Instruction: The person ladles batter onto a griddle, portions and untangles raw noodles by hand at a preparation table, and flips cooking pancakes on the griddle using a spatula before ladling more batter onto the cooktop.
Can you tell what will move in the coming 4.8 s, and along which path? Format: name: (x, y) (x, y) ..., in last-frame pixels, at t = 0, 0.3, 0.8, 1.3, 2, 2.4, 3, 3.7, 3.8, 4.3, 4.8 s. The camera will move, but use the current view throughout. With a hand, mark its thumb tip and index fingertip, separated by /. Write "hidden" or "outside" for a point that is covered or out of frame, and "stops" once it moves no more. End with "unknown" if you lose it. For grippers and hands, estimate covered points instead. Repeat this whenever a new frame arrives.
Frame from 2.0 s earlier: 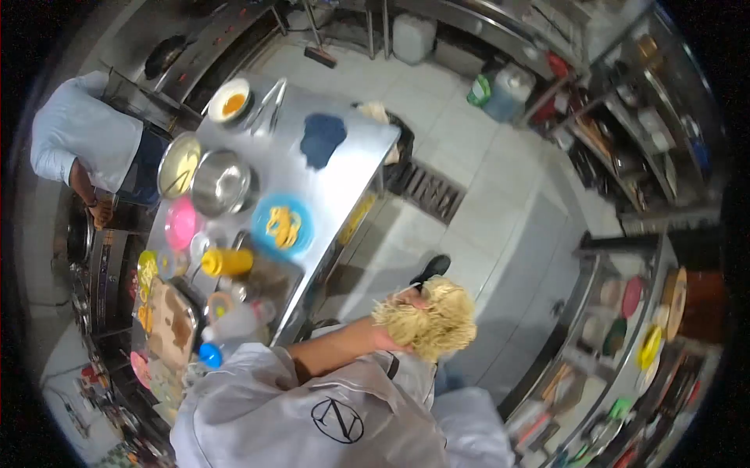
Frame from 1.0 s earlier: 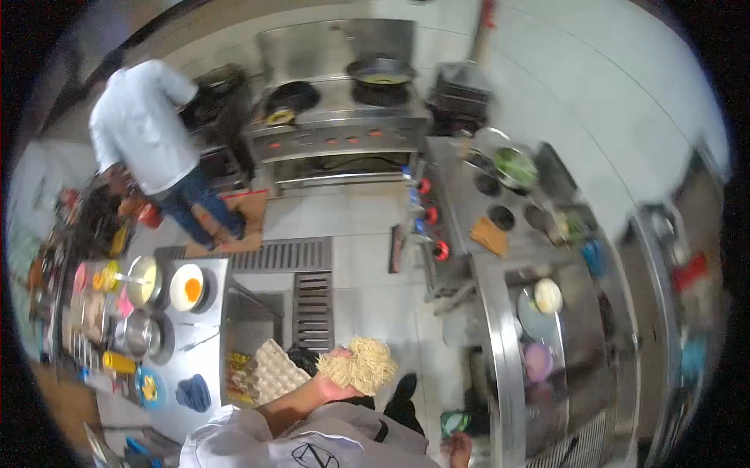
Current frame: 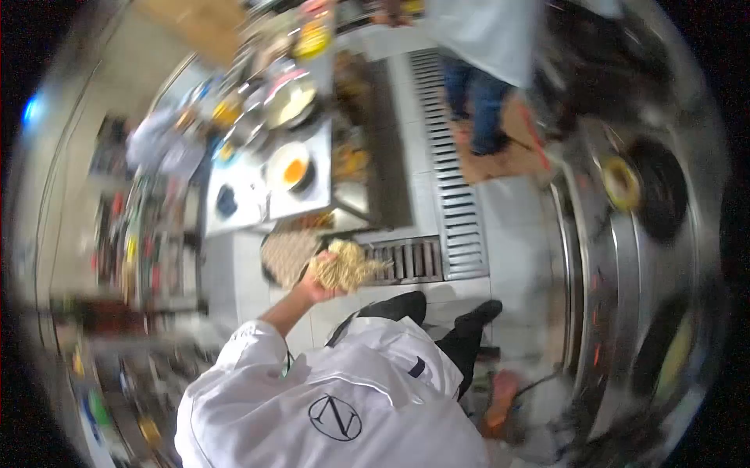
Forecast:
bundle of raw noodles: (342, 268) (238, 206) (250, 167) hidden hidden hidden hidden hidden hidden hidden hidden
left hand: (329, 251)/(349, 254) (233, 216)/(248, 212) (251, 179)/(250, 175) (406, 172)/(401, 154) (582, 300)/(573, 296) (583, 315)/(583, 312) (592, 301)/(593, 307) (666, 307)/(663, 303) (711, 306)/(714, 300) unknown

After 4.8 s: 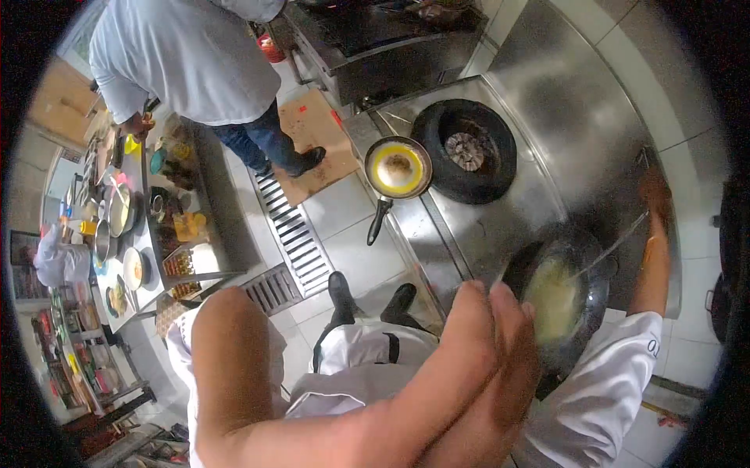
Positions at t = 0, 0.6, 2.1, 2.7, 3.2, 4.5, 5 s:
left hand: (521, 384)/(578, 342) (379, 333)/(401, 304) (298, 325)/(297, 326) (297, 328)/(295, 326) (297, 326)/(297, 326) (424, 297)/(423, 295) (422, 300)/(422, 295)
right hand: (647, 173)/(653, 165) (648, 172)/(652, 164) (650, 172)/(652, 170) (651, 169)/(655, 167) (652, 171)/(655, 167) (653, 177)/(658, 176) (655, 187)/(659, 186)

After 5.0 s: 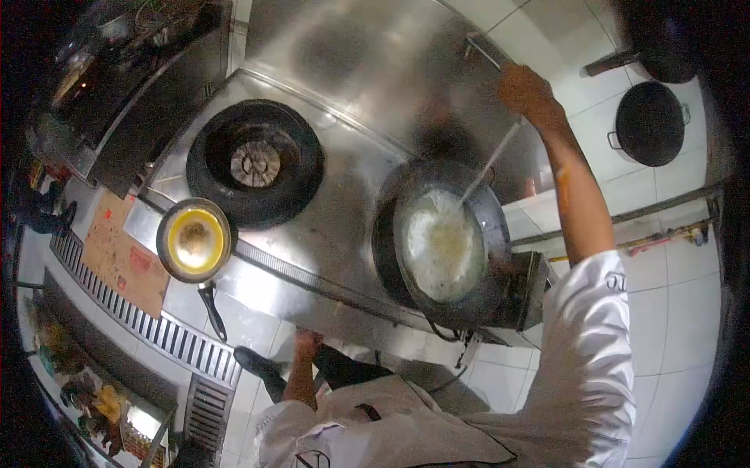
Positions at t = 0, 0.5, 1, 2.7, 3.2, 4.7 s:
left hand: (319, 330)/(316, 326) (294, 350)/(288, 348) (235, 467)/(236, 467) unknown
right hand: (505, 79)/(508, 75) (520, 120)/(525, 112) (397, 370)/(400, 360) unknown

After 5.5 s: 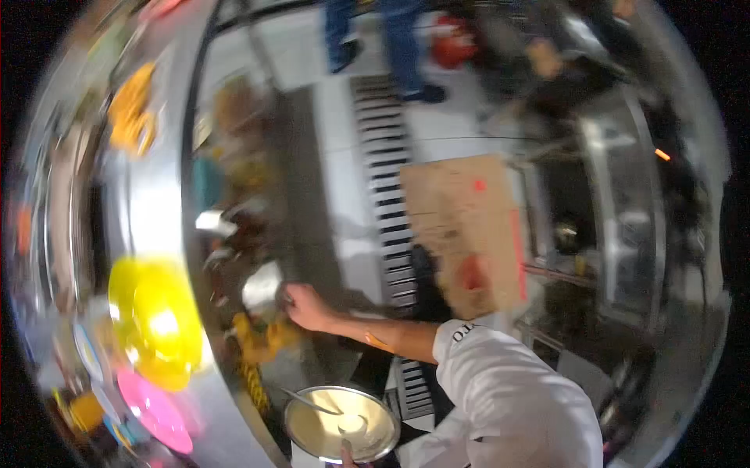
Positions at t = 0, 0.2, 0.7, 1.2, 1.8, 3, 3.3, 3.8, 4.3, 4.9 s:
steel bowl of batter: (341, 425) (354, 415) (486, 366) (638, 277) (678, 261) (659, 274) (659, 277) (656, 277) (661, 269) (663, 283)
metal ladle: (320, 408) (343, 392) (481, 318) (626, 234) (674, 229) (652, 223) (653, 224) (646, 227) (654, 224) (659, 237)
green basting brush: hidden (451, 312) (719, 288) (713, 258) (713, 265) (705, 279) (710, 262) (715, 314) (619, 419) (685, 354)
left hand: (345, 445)/(342, 440) (357, 440)/(344, 428) (479, 420)/(440, 398) (650, 325)/(627, 306) (689, 286)/(672, 277) (676, 308)/(652, 285) (676, 308)/(654, 286) (678, 312)/(648, 294) (677, 307)/(657, 282) (678, 311)/(661, 283)
right hand: (279, 296)/(279, 295) (493, 285)/(483, 283) unknown

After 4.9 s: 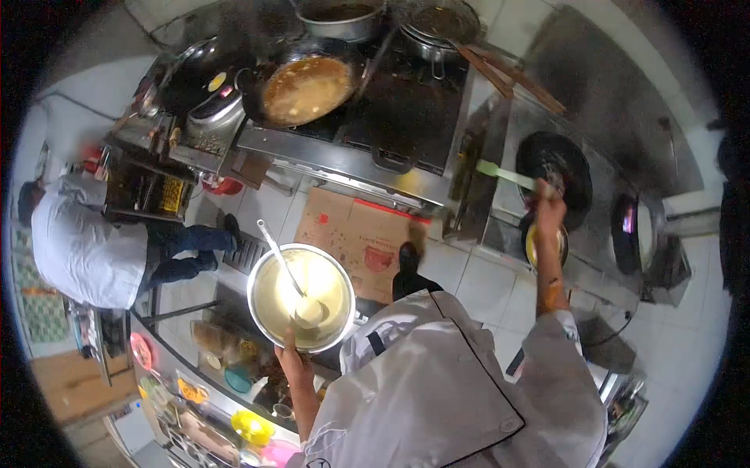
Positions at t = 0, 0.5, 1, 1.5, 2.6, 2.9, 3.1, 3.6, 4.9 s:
steel bowl of batter: (301, 297) (310, 302) (315, 288) (317, 275) (334, 275) (336, 273) (339, 256) (336, 256) (499, 204)
metal ladle: (288, 273) (290, 283) (296, 265) (298, 251) (314, 249) (318, 249) (324, 230) (328, 227) (499, 175)
green basting brush: (507, 175) (417, 104) (408, 108) (402, 77) (375, 116) (422, 107) (449, 130) (501, 227) hidden
left hand: (289, 328)/(283, 320) (306, 333)/(295, 334) (314, 319)/(306, 318) (310, 305)/(305, 304) (328, 305)/(320, 304) (327, 303)/(318, 302) (328, 290)/(320, 289) (321, 283)/(316, 278) (480, 237)/(468, 227)
right hand: (544, 179)/(536, 179) (420, 95)/(423, 95) (427, 94)/(429, 99) (405, 74)/(406, 75) (386, 99)/(386, 102) (433, 93)/(434, 93) (485, 120)/(479, 125) (508, 247)/(502, 247) (546, 279)/(543, 281)

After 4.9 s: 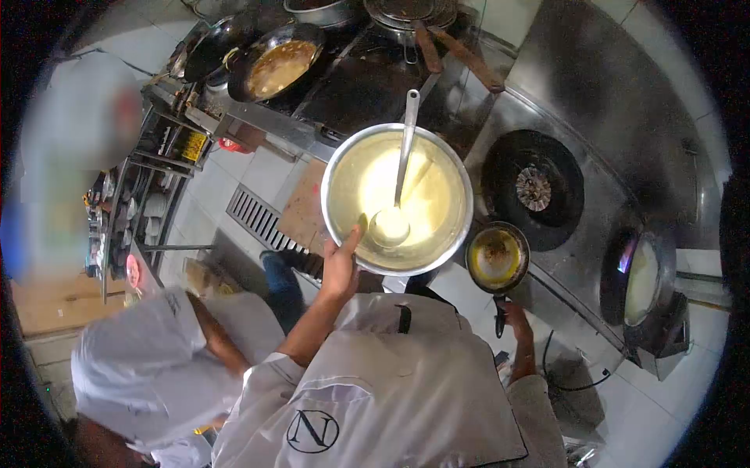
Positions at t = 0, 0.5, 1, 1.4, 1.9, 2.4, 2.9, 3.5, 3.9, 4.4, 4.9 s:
steel bowl of batter: (396, 200) (407, 188) (424, 185) (416, 185) (348, 210) (372, 220) (393, 223) (384, 205) (326, 170) (280, 157) (283, 163)
metal ladle: (402, 170) (416, 162) (437, 167) (413, 201) (349, 188) (379, 195) (402, 199) (388, 228) (327, 206) (282, 174) (265, 184)
small frying pan with melted butter: (497, 256) (525, 258) (529, 171) (482, 153) (517, 239) (490, 253) stops
left hand: (358, 228)/(358, 217) (372, 201)/(372, 192) (388, 198)/(390, 196) (389, 200)/(388, 192) (322, 232)/(320, 220) (337, 238)/(340, 228) (350, 233)/(354, 229) (338, 209)/(347, 206) (288, 180)/(299, 181) (249, 171)/(261, 171) (252, 172)/(262, 176)
right hand: (501, 300)/(499, 301) (531, 321)/(529, 318) (557, 272)/(573, 276) (530, 247)/(541, 248) (517, 299)/(515, 304) (487, 300)/(493, 301) (509, 298)/(523, 296) (407, 235)/(407, 229) (348, 240)/(339, 226) (291, 211)/(288, 200) (275, 221)/(268, 208)

